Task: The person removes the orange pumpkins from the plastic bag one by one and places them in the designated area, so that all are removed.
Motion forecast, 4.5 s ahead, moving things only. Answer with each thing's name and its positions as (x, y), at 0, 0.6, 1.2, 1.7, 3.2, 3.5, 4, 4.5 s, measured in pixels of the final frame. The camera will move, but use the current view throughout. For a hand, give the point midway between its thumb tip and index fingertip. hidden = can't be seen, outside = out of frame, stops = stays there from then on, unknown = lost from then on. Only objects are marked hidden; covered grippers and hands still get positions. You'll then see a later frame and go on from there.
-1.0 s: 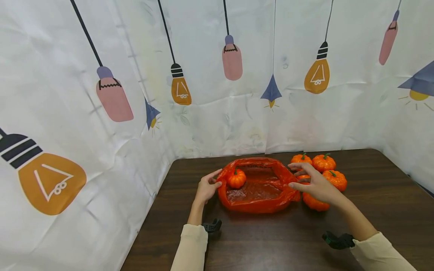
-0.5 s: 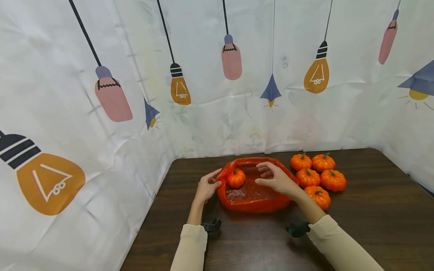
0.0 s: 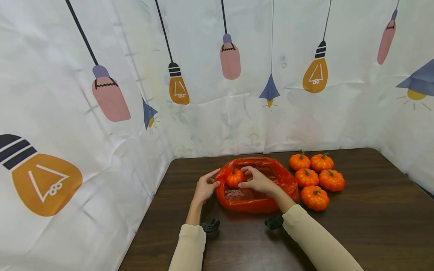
small orange pumpkin: (235, 178) (235, 178) (235, 177) (238, 179) (250, 178) (254, 178) (259, 178) (269, 178)
right hand: (234, 178) (231, 177) (230, 177) (234, 179) (245, 178) (250, 178) (255, 178) (267, 179)

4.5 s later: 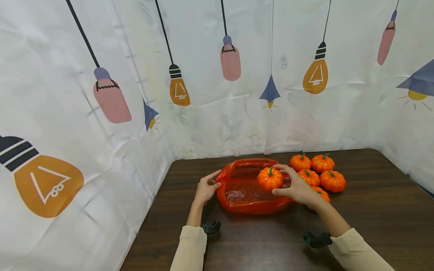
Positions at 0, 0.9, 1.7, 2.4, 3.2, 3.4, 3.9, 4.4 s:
small orange pumpkin: (270, 179) (299, 178) (333, 184) (347, 196) (348, 203) (347, 203) (345, 202) (344, 201)
right hand: (268, 180) (298, 178) (333, 185) (348, 197) (350, 203) (349, 204) stops

